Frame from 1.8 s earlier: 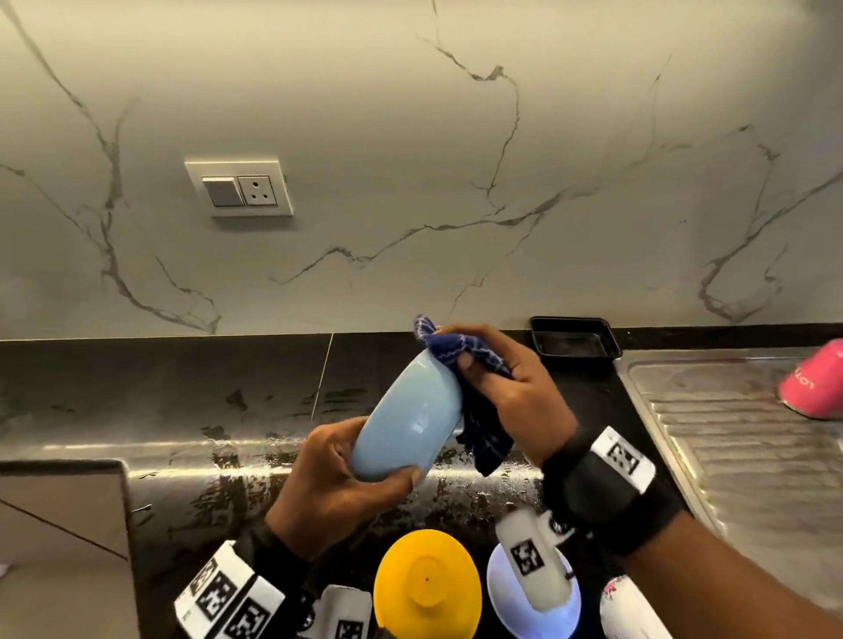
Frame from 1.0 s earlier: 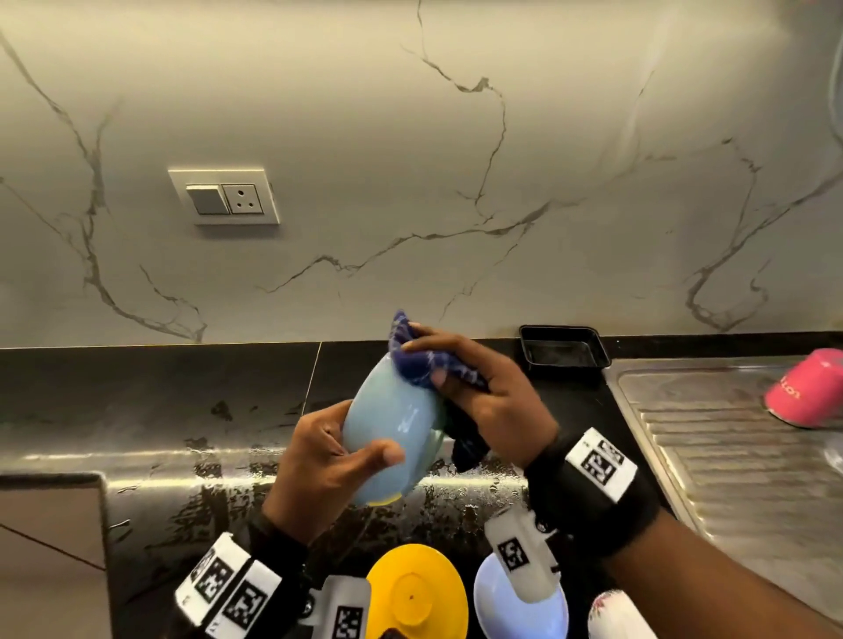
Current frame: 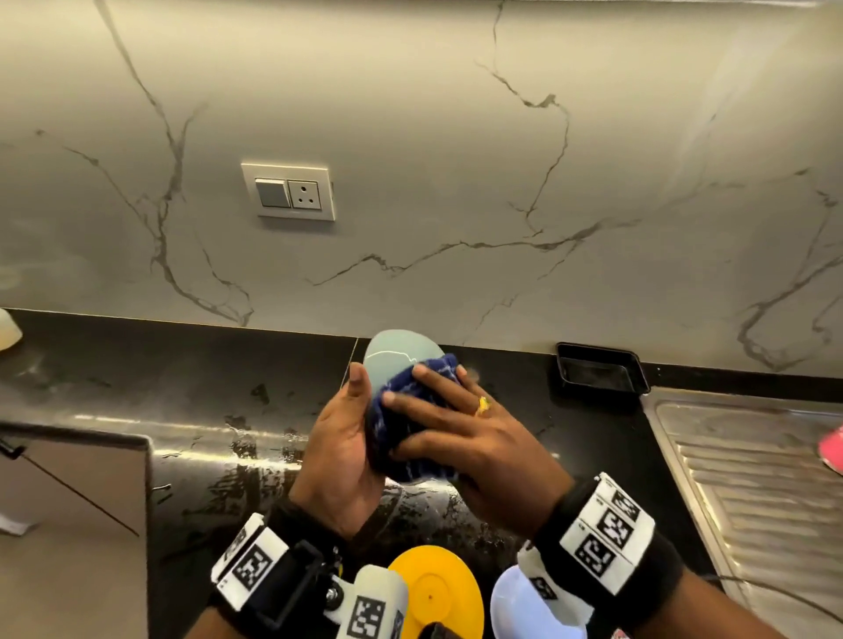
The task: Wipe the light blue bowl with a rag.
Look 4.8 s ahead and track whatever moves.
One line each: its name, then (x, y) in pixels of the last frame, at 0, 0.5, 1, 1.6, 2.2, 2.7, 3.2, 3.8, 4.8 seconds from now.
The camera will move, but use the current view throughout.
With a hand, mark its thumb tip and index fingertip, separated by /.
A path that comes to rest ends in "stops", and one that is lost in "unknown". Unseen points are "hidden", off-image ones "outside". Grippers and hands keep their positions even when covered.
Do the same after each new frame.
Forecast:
light blue bowl: (399, 385) (420, 448) (391, 383) (407, 384) (411, 398) (402, 381) (411, 379) (420, 390) (428, 419)
blue checked rag: (406, 411) (419, 389) (481, 419) (498, 412) (457, 367) (459, 372) (466, 387) (492, 398) (468, 391)
left hand: (356, 368)/(419, 366) (394, 396)/(423, 383) (315, 353)/(370, 337) (341, 358)/(387, 344) (379, 358)/(390, 350) (362, 349)/(387, 333) (377, 346)/(400, 330) (389, 372)/(401, 343) (438, 419)/(447, 390)
right hand: (432, 450)/(396, 450) (429, 417)/(396, 396) (474, 416)/(467, 374) (488, 410)/(476, 368) (461, 399)/(434, 352) (464, 414)/(433, 353) (463, 423)/(447, 375) (476, 382)/(467, 337) (459, 381)/(430, 352)

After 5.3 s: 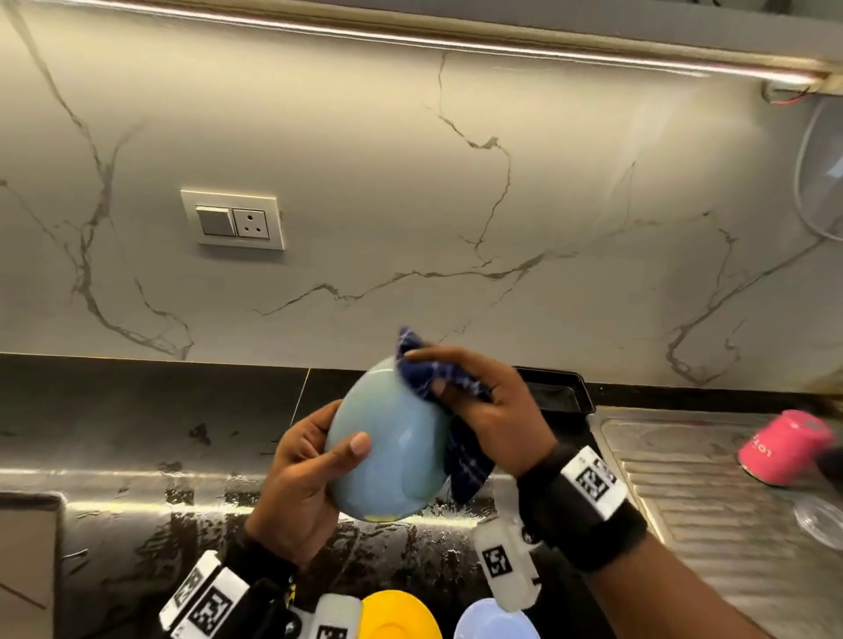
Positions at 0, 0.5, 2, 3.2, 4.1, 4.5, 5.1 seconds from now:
light blue bowl: (389, 440) (367, 395) (375, 429) (372, 393) (418, 437) (444, 470) (465, 467)
blue checked rag: (452, 406) (370, 424) (369, 448) (382, 411) (473, 454) (468, 476) (590, 452)
left hand: (360, 442)/(381, 406) (275, 389)/(364, 376) (291, 411)/(368, 416) (319, 374)/(381, 385) (402, 519)/(414, 513) (432, 534)/(423, 545) (451, 532)/(451, 533)
right hand: (437, 388)/(416, 361) (363, 484)/(323, 466) (365, 533)/(333, 521) (380, 461)/(341, 451) (468, 472)/(451, 425) (469, 482)/(449, 460) (561, 432)/(545, 416)

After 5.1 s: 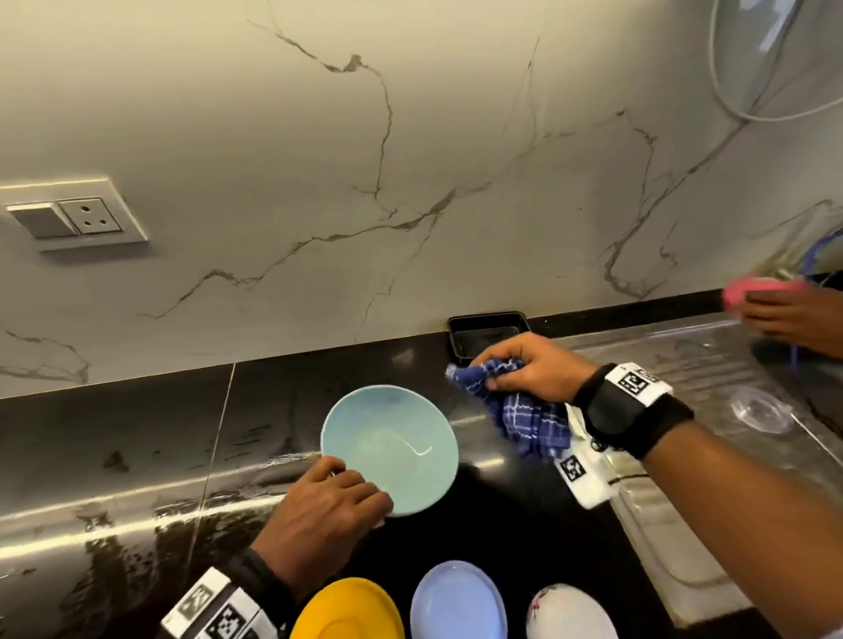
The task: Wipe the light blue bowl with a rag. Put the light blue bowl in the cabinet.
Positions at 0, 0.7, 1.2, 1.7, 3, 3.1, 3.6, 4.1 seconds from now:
light blue bowl: (390, 448) (390, 419) (204, 377) hidden outside outside outside hidden
blue checked rag: (516, 406) (471, 337) (492, 339) stops
left hand: (380, 521)/(382, 520) (396, 485)/(402, 486) (135, 444)/(162, 405) unknown
right hand: (488, 388)/(469, 375) (481, 334)/(462, 324) (291, 485)/(343, 308) unknown

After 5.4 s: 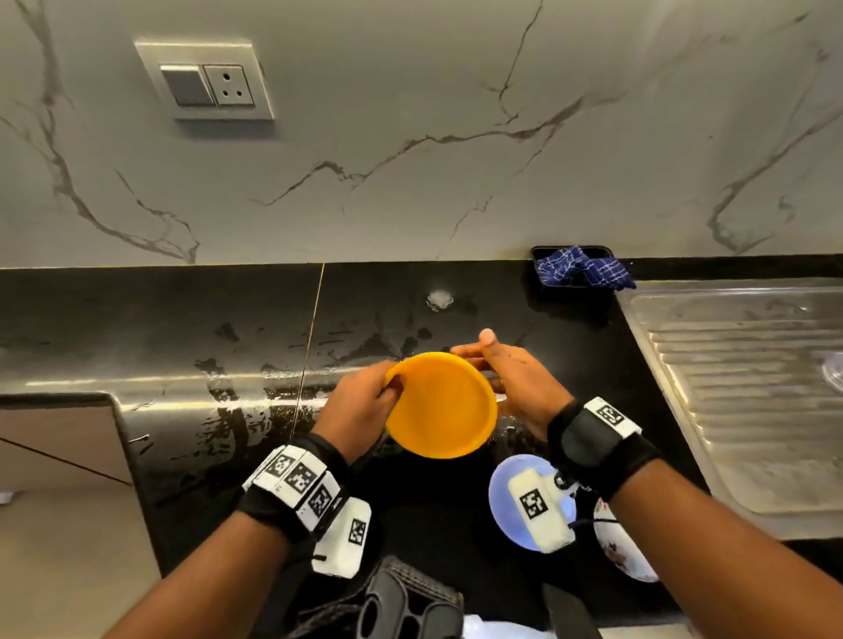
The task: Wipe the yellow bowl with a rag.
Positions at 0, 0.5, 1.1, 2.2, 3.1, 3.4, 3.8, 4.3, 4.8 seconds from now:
blue checked rag: (581, 269) (581, 269) (563, 264) (513, 283) (429, 389) (434, 300) (430, 323) (405, 334) (405, 356)
yellow bowl: (441, 404) (478, 320) (485, 294) (431, 303) (409, 292) (426, 311) (431, 303) (401, 299) (406, 310)
left hand: (397, 382)/(401, 392) (409, 306)/(463, 321) (430, 287)/(464, 307) (426, 293)/(404, 249) (373, 279)/(378, 234) (399, 281)/(404, 236) (392, 280)/(398, 234) (358, 281)/(361, 234) (359, 288)/(362, 246)
right hand: (483, 331)/(453, 354) (501, 296)/(482, 313) (581, 275)/(578, 259) (514, 271)/(514, 241) (409, 376)/(369, 314) (469, 337)/(413, 317) (449, 363)/(410, 322) (425, 377)/(384, 327) (434, 387)/(376, 346)

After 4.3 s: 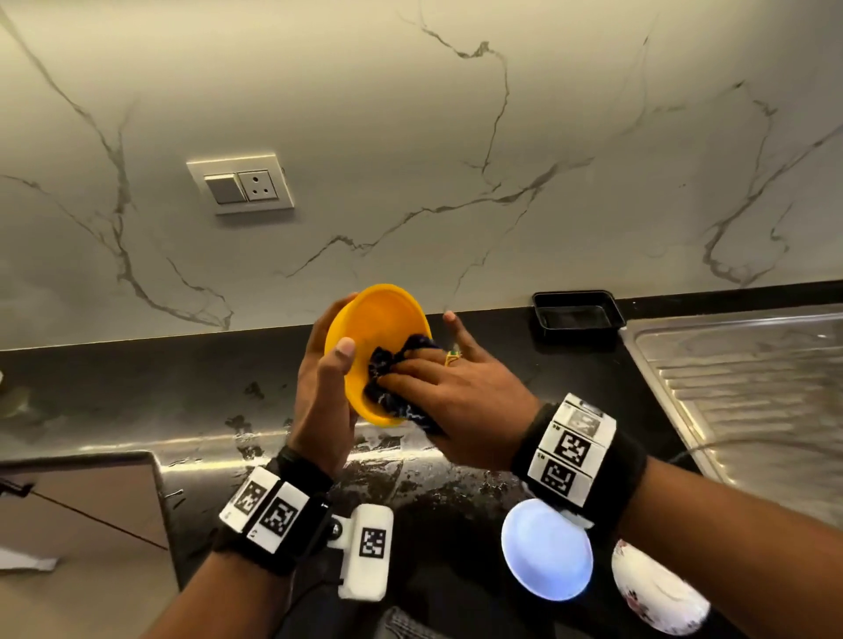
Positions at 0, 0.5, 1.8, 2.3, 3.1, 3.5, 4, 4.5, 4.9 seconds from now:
blue checked rag: (399, 382) (395, 402) (382, 414) (393, 389) (371, 389) (371, 382) (378, 359) (389, 406) (384, 397)
yellow bowl: (379, 352) (386, 360) (384, 386) (386, 383) (372, 338) (379, 368) (377, 363) (387, 351) (377, 359)
left hand: (350, 339)/(355, 299) (351, 345)/(357, 309) (348, 353)/(364, 329) (349, 345)/(378, 329) (334, 325)/(347, 301) (340, 340)/(364, 310) (340, 323)/(375, 316) (346, 324)/(365, 309) (336, 328)/(357, 305)
right hand: (419, 420)/(380, 376) (426, 429)/(372, 394) (401, 426)/(352, 398) (418, 396)/(379, 382) (357, 363)/(354, 368) (375, 379)/(343, 341) (390, 366)/(386, 371) (382, 385)/(355, 354) (413, 399)/(367, 391)

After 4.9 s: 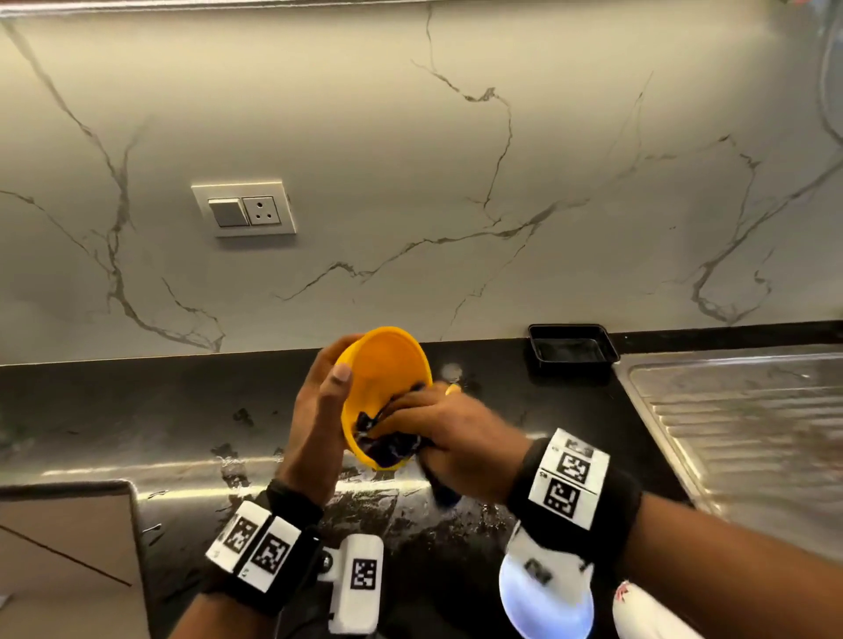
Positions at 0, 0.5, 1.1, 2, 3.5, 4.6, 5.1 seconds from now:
blue checked rag: (395, 437) (400, 367) (425, 439) (371, 420) (393, 427) (451, 440) (402, 405)
yellow bowl: (385, 395) (386, 401) (346, 378) (375, 404) (382, 406) (368, 464) (377, 461)
left hand: (346, 364)/(365, 338) (340, 348)/(388, 349) (290, 351)/(320, 338) (330, 370)/(383, 370) (347, 373)/(367, 347) (361, 516)/(348, 423) (391, 502)/(376, 431)
right hand: (418, 436)/(370, 426) (412, 387)/(397, 383) (416, 413)/(386, 393) (387, 416)/(340, 396) (409, 450)/(375, 449) (444, 418)/(425, 382) (410, 421)/(385, 406)

